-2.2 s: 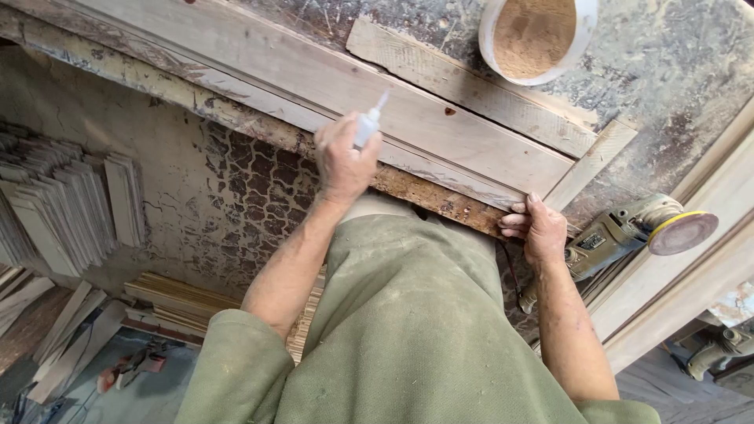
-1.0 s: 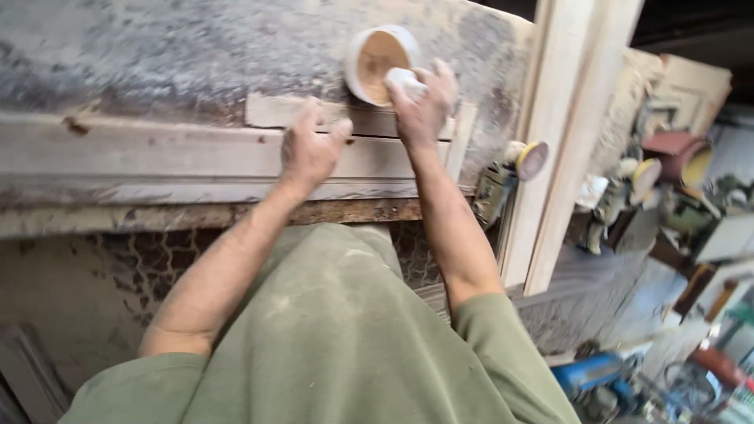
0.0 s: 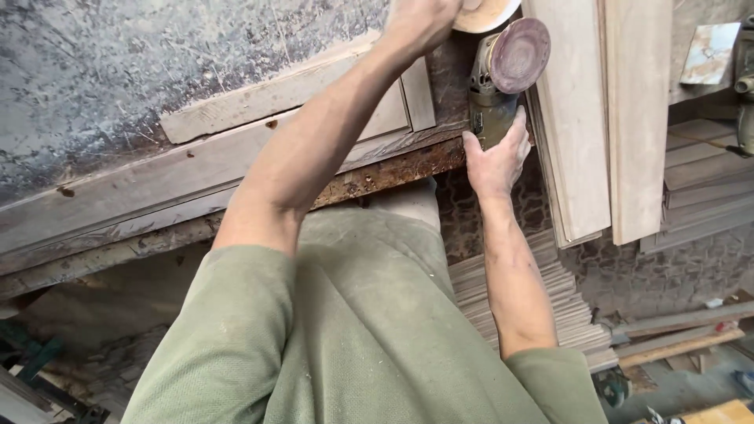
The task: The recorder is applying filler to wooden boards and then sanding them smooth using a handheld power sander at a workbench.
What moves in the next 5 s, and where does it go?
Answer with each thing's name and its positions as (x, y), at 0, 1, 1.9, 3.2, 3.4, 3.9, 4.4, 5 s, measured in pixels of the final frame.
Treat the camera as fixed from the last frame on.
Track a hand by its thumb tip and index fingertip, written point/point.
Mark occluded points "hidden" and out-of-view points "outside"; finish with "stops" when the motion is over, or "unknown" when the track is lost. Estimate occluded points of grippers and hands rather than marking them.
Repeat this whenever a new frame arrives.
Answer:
olive handheld disc sander: (495, 106) (110, 322) (325, 205) (176, 232) (177, 235) (325, 175) (312, 184) (341, 183)
left hand: (447, 0)/(439, 5) (210, 353)/(210, 340) (349, 265)/(337, 256) (231, 272)/(259, 279) (218, 280)/(253, 296) (327, 241)/(335, 258) (330, 243)/(337, 254) (354, 244)/(353, 246)
right hand: (464, 139)/(518, 110) (129, 357)/(115, 309) (317, 218)/(316, 205) (170, 265)/(175, 239) (180, 262)/(187, 239) (308, 206)/(317, 185) (293, 220)/(300, 192) (319, 216)/(326, 192)

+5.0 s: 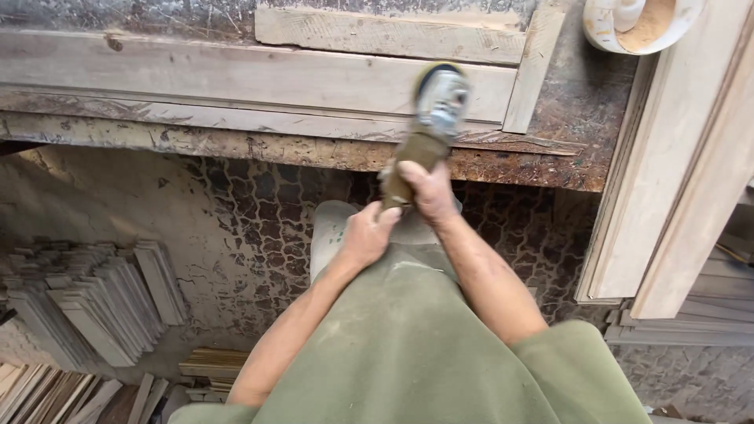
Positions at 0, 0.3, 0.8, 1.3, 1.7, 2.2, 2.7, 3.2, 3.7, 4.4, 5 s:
olive handheld disc sander: (425, 141) (355, 148) (447, 159) (381, 159) (430, 161) (436, 153) (285, 117) (43, 108) (70, 113) (436, 148) (90, 103)
left hand: (401, 212)/(393, 217) (354, 219)/(354, 239) (414, 221)/(397, 231) (367, 229)/(361, 241) (398, 227)/(385, 234) (397, 220)/(384, 229) (262, 189)/(262, 204) (60, 183)/(98, 212) (81, 184)/(107, 218) (363, 201)/(362, 204) (78, 179)/(105, 194)
right hand: (390, 165)/(401, 146) (333, 182)/(347, 154) (415, 177)/(423, 162) (349, 188)/(363, 168) (393, 185)/(401, 166) (406, 177)/(409, 165) (262, 148)/(271, 135) (28, 148)/(42, 121) (51, 148)/(75, 121) (445, 155)/(439, 138) (65, 135)/(87, 122)

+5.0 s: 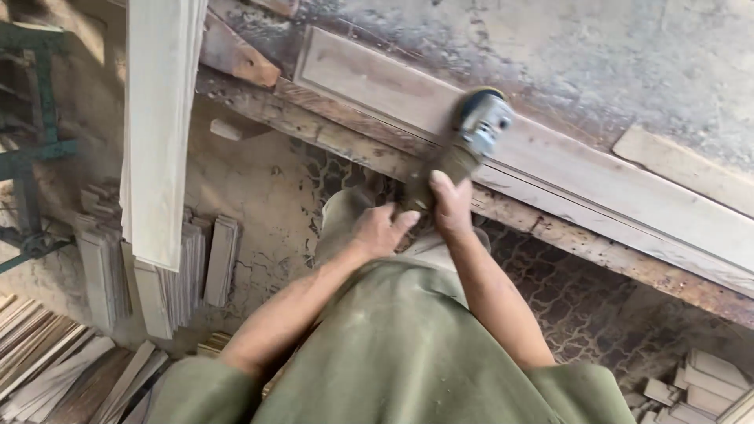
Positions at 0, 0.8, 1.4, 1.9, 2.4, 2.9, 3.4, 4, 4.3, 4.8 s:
olive handheld disc sander: (457, 157) (449, 169) (393, 145) (420, 167) (723, 293) (490, 198) (298, 148) (636, 304) (667, 406) outside
left hand: (418, 218)/(403, 227) (413, 233)/(402, 248) (371, 214)/(369, 219) (385, 223)/(383, 257) (676, 325)/(625, 311) (447, 255)/(423, 259) (296, 210)/(308, 237) (579, 342)/(550, 313) (569, 396)/(568, 379) outside
right hand: (426, 177)/(433, 166) (411, 186)/(418, 167) (365, 172)/(372, 151) (379, 185)/(392, 168) (707, 289)/(684, 269) (458, 215)/(464, 198) (273, 175)/(289, 158) (612, 301)/(605, 290) (646, 393)/(650, 381) outside

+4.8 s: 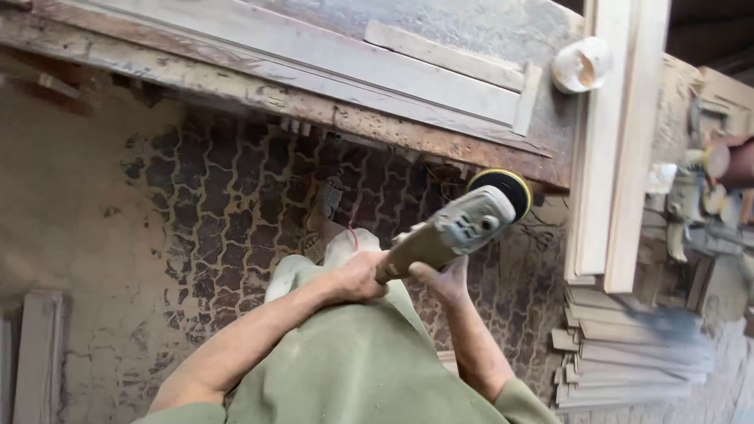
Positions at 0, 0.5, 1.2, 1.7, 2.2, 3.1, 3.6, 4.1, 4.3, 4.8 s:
olive handheld disc sander: (438, 239) (430, 236) (570, 158) (574, 146) (567, 147) stops
long pale board with dark knots: (312, 55) (312, 55) (313, 47) (332, 53) (303, 111) outside outside outside outside hidden
left hand: (386, 288)/(386, 275) (360, 273)/(352, 260) (327, 69)/(316, 43) (347, 55)/(321, 49) (306, 127)/(289, 123) outside outside (50, 174)/(46, 183) outside outside
right hand: (396, 265)/(415, 224) (408, 263)/(431, 234) (546, 156)/(578, 160) (559, 150)/(590, 150) (509, 131)/(539, 135) unknown

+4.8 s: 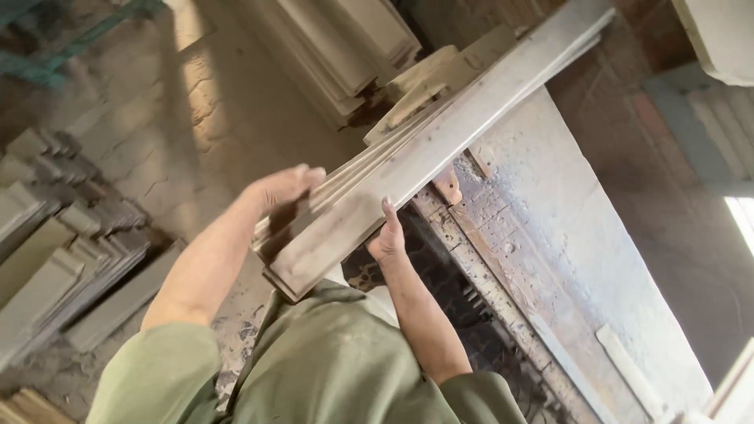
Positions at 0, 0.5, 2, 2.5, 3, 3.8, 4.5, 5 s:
bundle of long pale boards: (430, 153) (428, 145) (336, 310) outside outside outside outside outside
left hand: (325, 184)/(315, 190) (326, 215)/(322, 193) (343, 372)/(322, 354) outside outside outside outside outside

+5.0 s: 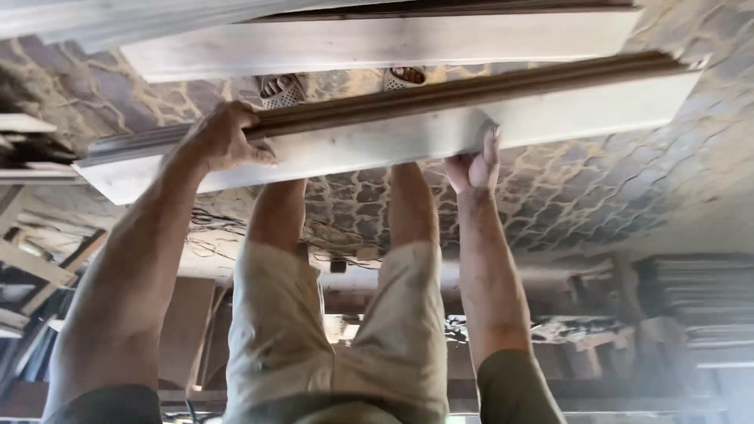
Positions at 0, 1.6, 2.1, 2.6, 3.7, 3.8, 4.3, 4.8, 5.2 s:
bundle of long pale boards: (383, 127) (419, 145) (419, 145) hidden hidden hidden hidden hidden hidden
long pale grooved board: hidden hidden hidden outside outside outside outside (495, 417) (515, 390)
right hand: (499, 126)/(480, 113) (403, 185)/(408, 205) (401, 392)/(412, 349) (375, 410)/(375, 390) outside outside outside outside (449, 410)/(449, 404)

